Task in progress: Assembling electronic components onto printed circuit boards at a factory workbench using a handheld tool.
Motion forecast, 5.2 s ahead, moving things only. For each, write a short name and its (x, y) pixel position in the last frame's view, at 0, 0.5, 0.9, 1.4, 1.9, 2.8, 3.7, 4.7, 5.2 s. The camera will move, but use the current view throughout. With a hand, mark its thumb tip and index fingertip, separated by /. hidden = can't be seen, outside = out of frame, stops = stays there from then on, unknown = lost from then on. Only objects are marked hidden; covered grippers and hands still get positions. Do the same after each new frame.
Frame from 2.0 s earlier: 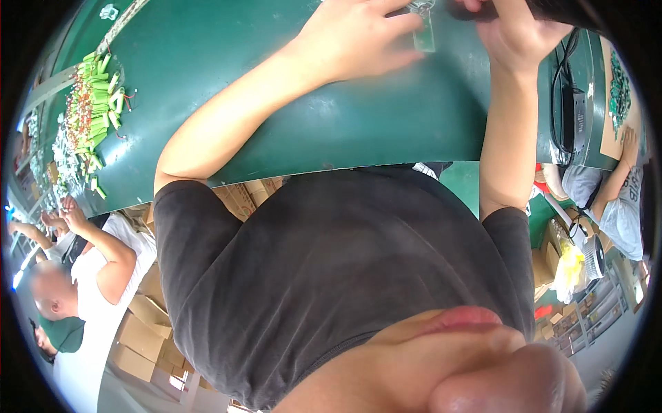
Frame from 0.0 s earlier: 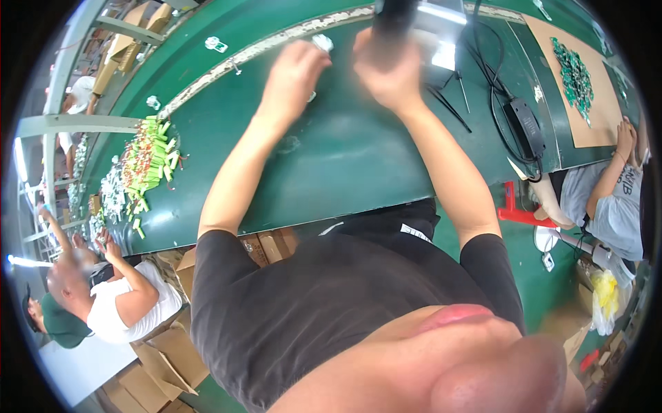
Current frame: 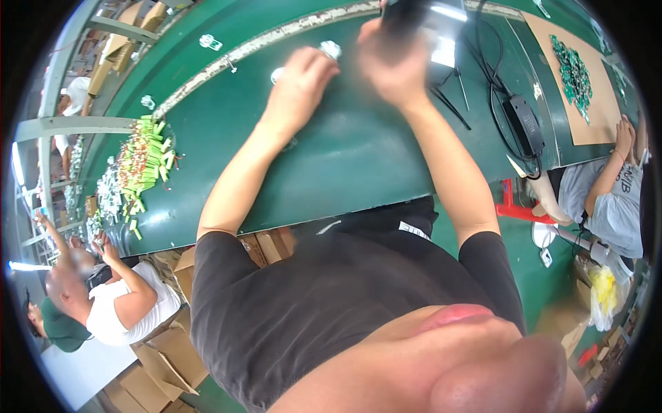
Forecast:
black electric screwdriver: (401, 21) (463, 12) (415, 30) (407, 40) (412, 39) (363, 28) (486, 32) (398, 59) (397, 59)
clear plastic housing with green circuit board: (329, 51) (357, 90) (370, 94) (367, 98) (370, 98) hidden hidden hidden hidden
clear plastic housing with green circuit board: hidden hidden hidden hidden hidden hidden (363, 90) (370, 111) (369, 113)
left hand: (335, 71)/(332, 64) (369, 116)/(360, 93) (374, 123)/(369, 103) (374, 123)/(368, 103) (376, 121)/(371, 104) (282, 16)/(281, 2) (369, 113)/(375, 94) (370, 126)/(367, 112) (372, 126)/(369, 112)
right hand: (362, 51)/(374, 29) (431, 4)/outside (378, 47)/outside (369, 57)/(382, 4) (363, 70)/(365, 38) (346, 71)/(353, 27) (450, 17)/(465, 6) (378, 57)/outside (373, 60)/(382, 4)

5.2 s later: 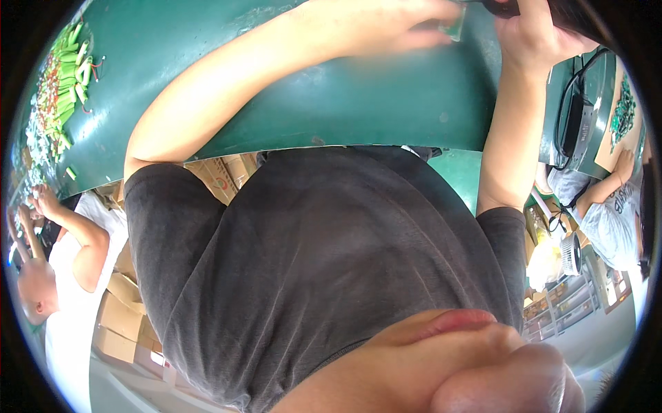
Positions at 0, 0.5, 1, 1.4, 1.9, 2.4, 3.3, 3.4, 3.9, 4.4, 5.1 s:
black electric screwdriver: (564, 14) (559, 13) (562, 14) (558, 8) (555, 8) (566, 17) hidden outside hidden hidden hidden
clear plastic housing with green circuit board: (453, 21) (453, 19) (453, 18) (453, 18) (454, 19) (448, 14) outside outside outside hidden hidden
left hand: (441, 36)/(447, 15) (442, 36)/(456, 10) (442, 33)/(456, 5) (443, 35)/(456, 6) (445, 34)/(458, 6) (431, 36)/(443, 9) outside unknown

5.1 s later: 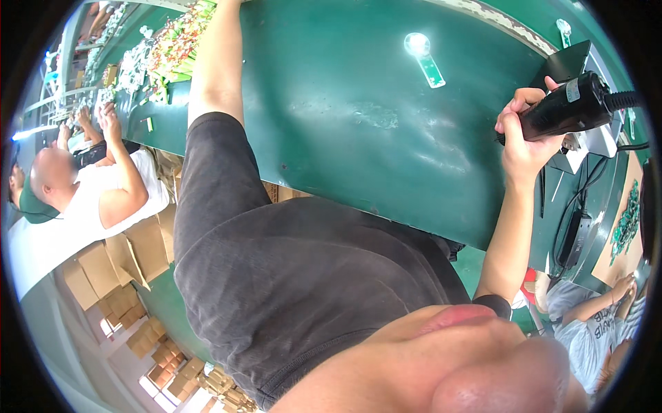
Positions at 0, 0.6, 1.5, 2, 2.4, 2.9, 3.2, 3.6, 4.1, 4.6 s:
black electric screwdriver: (561, 108) (565, 111) (589, 148) (574, 150) (555, 146) (582, 146) (599, 147) (550, 90) (630, 196) (589, 148)
clear plastic housing with green circuit board: hidden hidden (496, 137) (494, 133) (492, 138) (490, 134) (500, 78) outside hidden hidden
left hand: outside outside (494, 158)/(508, 119) (476, 153)/(482, 137) (477, 154)/(484, 138) (478, 155)/(487, 140) (488, 110)/(496, 91) outside (443, 14)/(445, 8) (475, 158)/(485, 148)
right hand: (508, 107)/(544, 74) (512, 111)/(548, 80) (587, 115)/(627, 108) (553, 127)/(598, 109) (531, 112)/(579, 93) (508, 101)/(540, 59) (537, 113)/(586, 106) (506, 95)/(530, 83) unknown

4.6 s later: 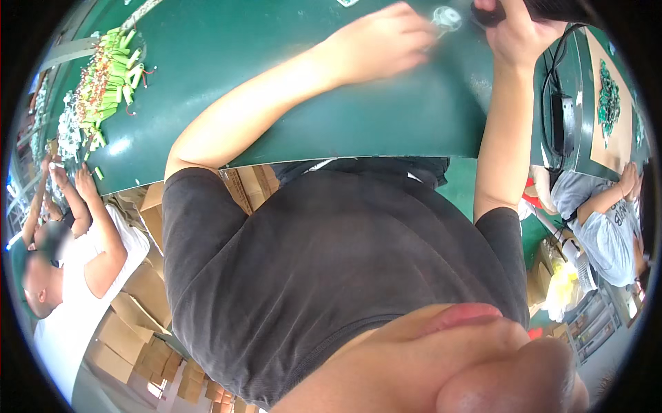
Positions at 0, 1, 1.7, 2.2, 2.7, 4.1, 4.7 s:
black electric screwdriver: (543, 8) (506, 13) outside (547, 21) (507, 1) (493, 3) outside
clear plastic housing with green circuit board: (442, 25) (438, 33) (433, 39) (436, 26) (447, 66) outside hidden
left hand: (424, 62)/(430, 47) (424, 58)/(425, 40) (421, 57)/(416, 43) (413, 40)/(410, 31) (414, 40)/(407, 13) unknown

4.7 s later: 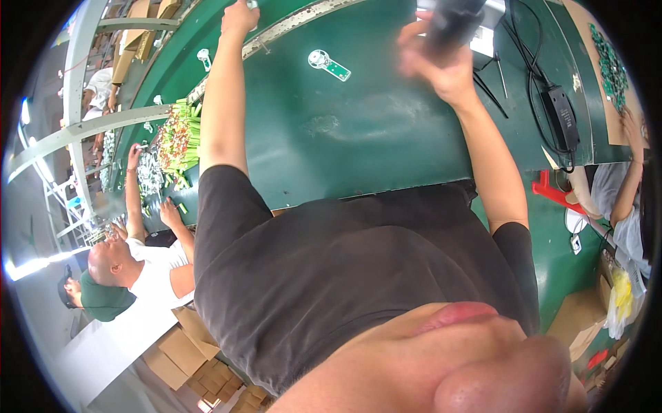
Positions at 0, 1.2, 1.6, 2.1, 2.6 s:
black electric screwdriver: (453, 25) (479, 36) (474, 36) (467, 35) (492, 35)
clear plastic housing with green circuit board: (251, 6) (428, 85) stops
left hand: (254, 10)/outside (426, 106)/(426, 90) stops
right hand: (411, 55)/(418, 19) (437, 33)/(455, 0) (434, 31)/outside (426, 41)/(443, 12) (433, 42)/(455, 15)

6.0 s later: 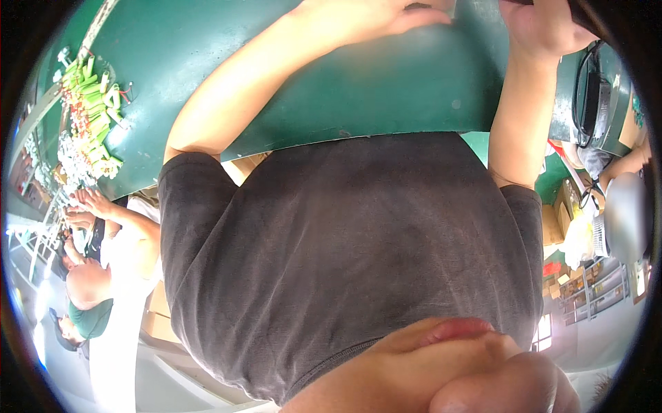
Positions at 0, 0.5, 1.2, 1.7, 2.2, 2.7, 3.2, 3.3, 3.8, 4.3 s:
clear plastic housing with green circuit board: (445, 9) outside hidden hidden hidden hidden hidden hidden hidden hidden

